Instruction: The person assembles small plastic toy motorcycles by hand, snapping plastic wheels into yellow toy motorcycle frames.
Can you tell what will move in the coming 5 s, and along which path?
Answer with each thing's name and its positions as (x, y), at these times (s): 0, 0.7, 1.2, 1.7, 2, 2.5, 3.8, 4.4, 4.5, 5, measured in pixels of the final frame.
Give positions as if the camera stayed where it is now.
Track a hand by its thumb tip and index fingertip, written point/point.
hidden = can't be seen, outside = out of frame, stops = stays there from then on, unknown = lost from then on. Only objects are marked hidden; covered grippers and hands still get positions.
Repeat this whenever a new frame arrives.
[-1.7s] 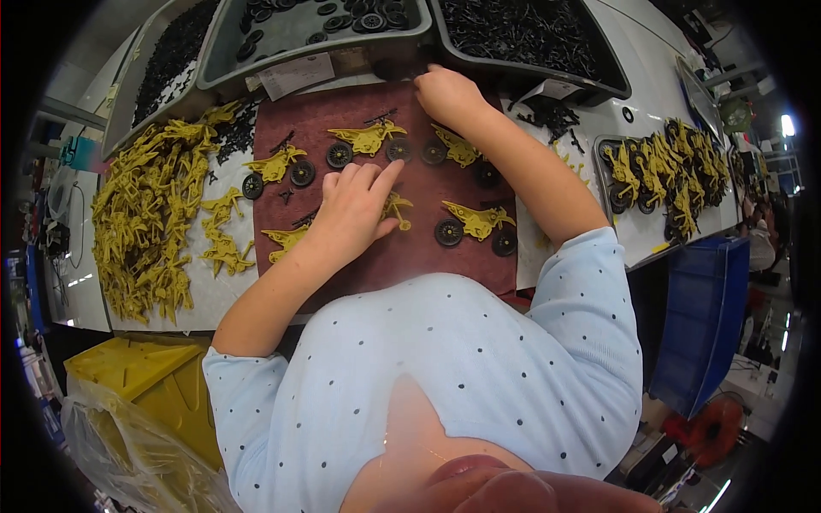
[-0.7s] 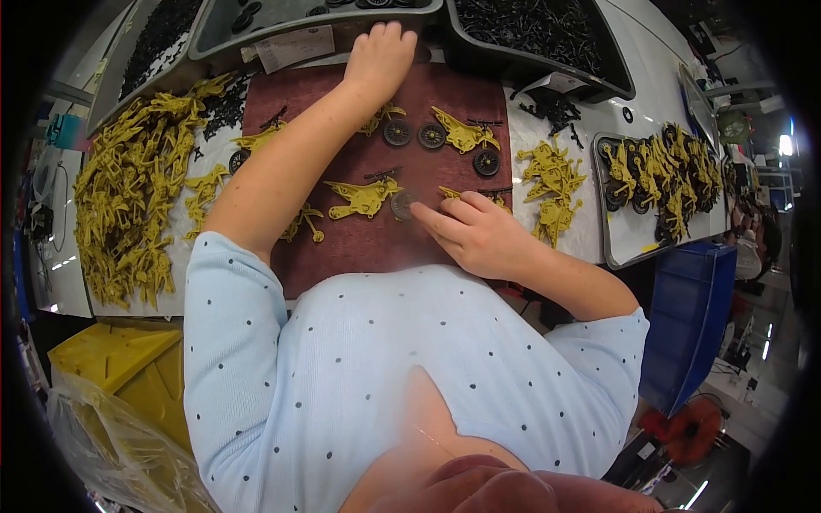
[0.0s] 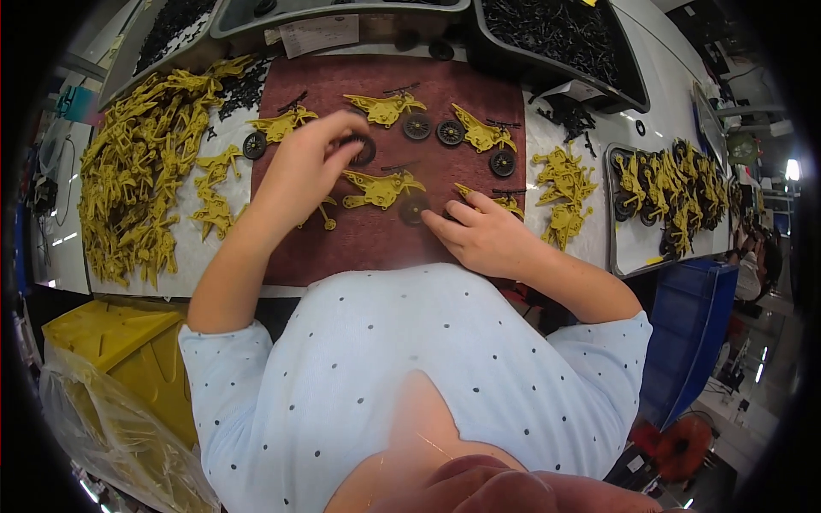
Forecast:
black toy wheel: (359, 149) (351, 206) stops
black toy wheel: hidden hidden hidden hidden hidden hidden (257, 166) (264, 246) stops
left hand: (360, 148)/(360, 129) (350, 206)/(350, 190) (343, 193)/(342, 183) (344, 196)/(343, 185) (341, 211)/(336, 183) (334, 222)/(326, 187) (256, 179)/(251, 163) (271, 261)/(263, 248) (271, 260)/(264, 247) (276, 264)/(270, 251)
right hand: (457, 241)/(444, 225) (462, 190)/(444, 171) (462, 188)/(445, 170) (460, 191)/(443, 174) (410, 225)/(380, 208) (386, 205)/(365, 192) (345, 229)/(333, 218) (365, 239)/(346, 230) (365, 237)/(347, 227) (371, 243)/(355, 234)

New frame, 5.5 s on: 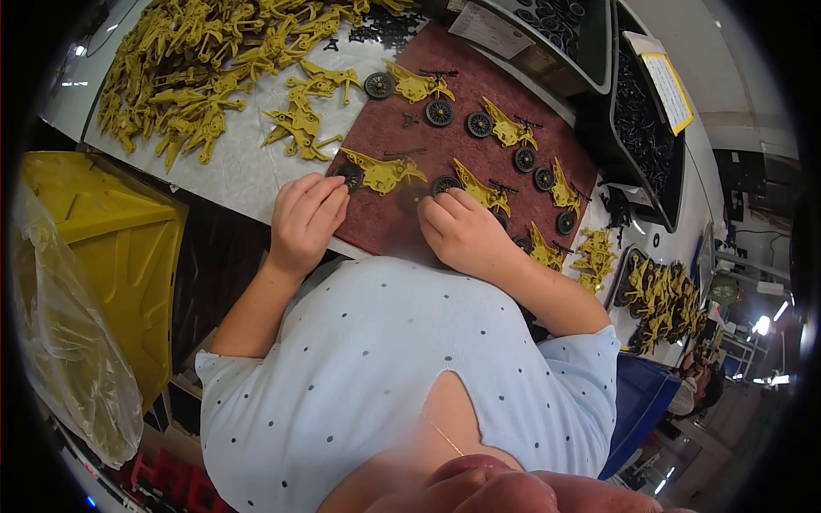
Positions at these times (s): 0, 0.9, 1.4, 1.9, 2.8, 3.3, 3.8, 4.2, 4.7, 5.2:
black toy wheel: (349, 177) (348, 179) (339, 174) (341, 161) (346, 177) stops
small black plastic toy part: (409, 121) (409, 121) (409, 121) (409, 121) hidden hidden (437, 62) (438, 74) (425, 101) hidden
yellow toy motorcycle: (417, 86) (417, 86) (417, 86) (417, 86) (417, 86) (417, 86) (417, 86) (423, 88) (428, 91) (437, 89)
left hand: (341, 199)/(342, 187) (335, 201)/(339, 189) (344, 197)/(350, 177) (357, 178)/(363, 159) (407, 117)/(408, 103) (420, 109)/(425, 103) (428, 63)/(433, 40) (427, 77)/(430, 50) (402, 98)/(423, 73) (409, 94)/(420, 82)
right hand: (438, 233)/(429, 218) (445, 231)/(431, 209) (586, 505)/(607, 465) outside outside outside (665, 444)/(656, 428) (443, 83)/(445, 74) (432, 104)/(433, 98) (427, 112)/(429, 104)

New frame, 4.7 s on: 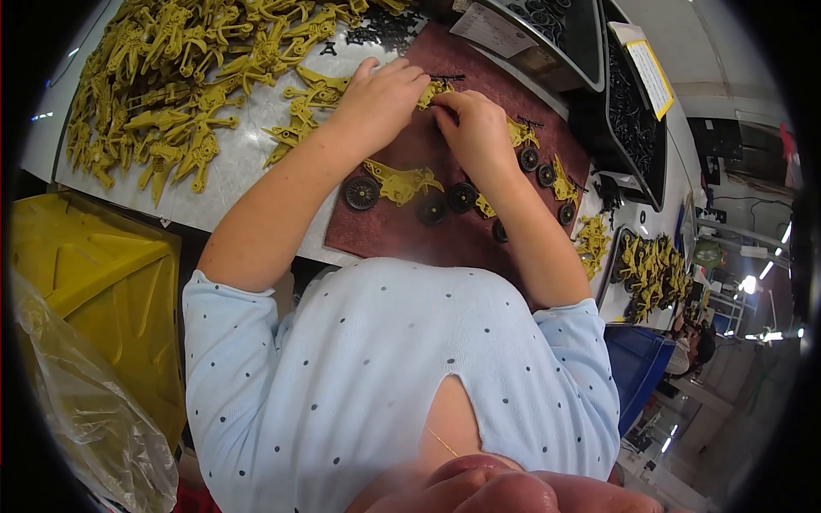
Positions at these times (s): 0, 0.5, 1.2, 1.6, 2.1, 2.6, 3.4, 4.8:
bunch of small black plastic parts: hidden hidden hidden hidden hidden (377, 34) (472, 112) hidden
yellow toy motorcycle: (430, 94) (437, 91) (442, 88) (446, 92) (432, 95) (431, 95) (435, 96) (421, 91)
left hand: (403, 102)/(424, 76) (411, 97)/(420, 85) (410, 99)/(416, 92) (410, 102)/(417, 93) (411, 98)/(417, 90) (408, 98)/(416, 87) (409, 102)/(424, 83) (489, 128)/(492, 121)
right hand: (438, 110)/(438, 103) (432, 117)/(433, 109) (431, 113)/(437, 108) (432, 122)/(433, 106) (433, 107)/(434, 89) (391, 41)/(381, 23) (472, 116)/(468, 97) (526, 152)/(523, 138)

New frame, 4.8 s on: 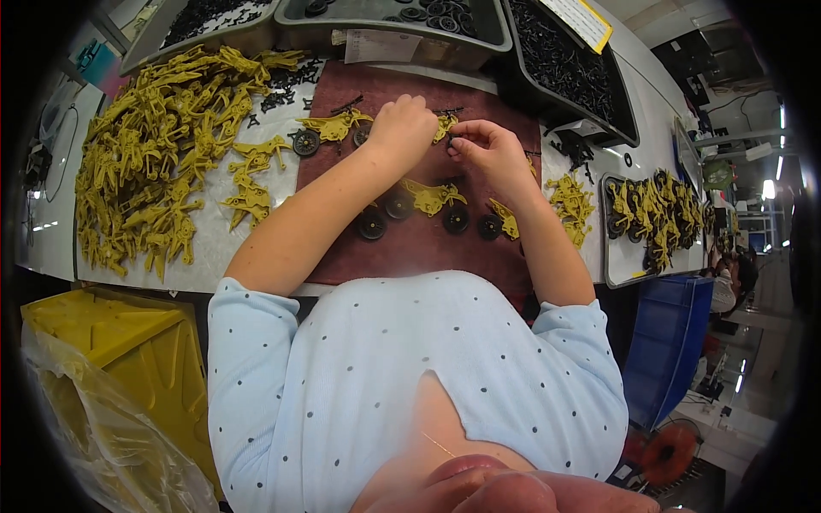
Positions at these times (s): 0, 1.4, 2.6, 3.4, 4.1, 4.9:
right hand: (457, 140)/(452, 128) (456, 129)/(451, 121) (444, 138)/(445, 134) (448, 145)/(447, 145) (454, 146)/(453, 136) (415, 160)/(423, 149)

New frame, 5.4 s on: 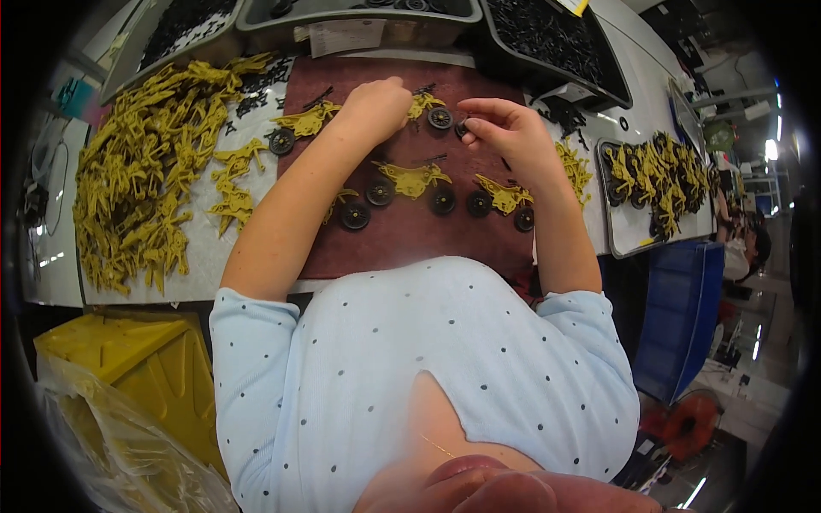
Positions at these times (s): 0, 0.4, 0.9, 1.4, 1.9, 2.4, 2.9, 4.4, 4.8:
left hand: (397, 117)/(396, 109) (411, 101)/(410, 94) (477, 141)/(475, 127) stops
right hand: (469, 121)/(461, 113) (524, 140)/(523, 127) (502, 147)/(503, 139) (502, 151)/(501, 147) (496, 153)/(497, 150) stops

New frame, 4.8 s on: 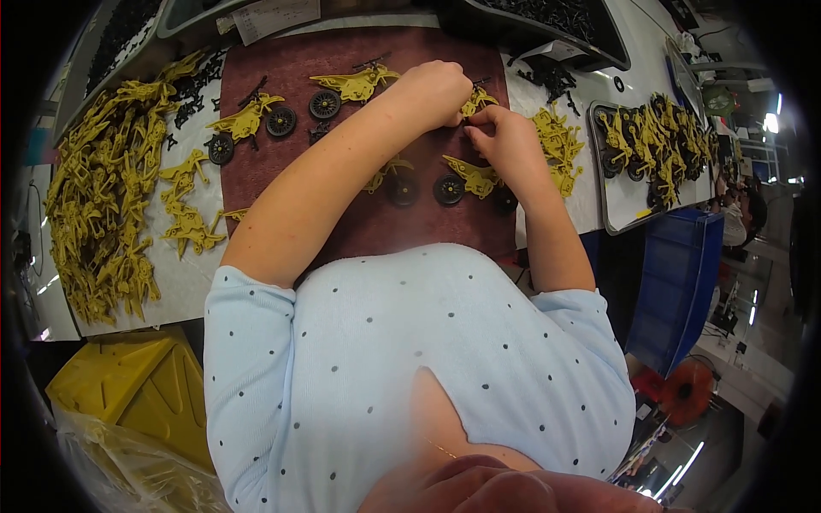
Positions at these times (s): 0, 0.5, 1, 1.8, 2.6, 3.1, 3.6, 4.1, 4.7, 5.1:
yellow toy motorcycle: (475, 178) (475, 178) (475, 178) (475, 178) (475, 178) (475, 178) (475, 178) (488, 175) (479, 162) (479, 161)
small black plastic toy part: hidden hidden hidden hidden (373, 118) (446, 128) (510, 157) (513, 163) (501, 164) (483, 180)
left hand: (449, 116)/(445, 100) (452, 119)/(443, 102) (466, 100)/(452, 93) (315, 141)/(318, 131) (325, 129)/(321, 121) (442, 143)/(433, 142) (478, 165)/(480, 152) (462, 188)/(467, 168) (461, 178)/(458, 162) (464, 177)/(454, 162)
right hand: (467, 130)/(474, 121) (465, 128)/(474, 128) (468, 115)/(481, 115) (332, 149)/(347, 133) (373, 108)/(365, 100) (463, 134)/(458, 114) (516, 164)/(519, 158) (521, 171)/(515, 159) (507, 172)/(506, 164) (490, 185)/(491, 175)

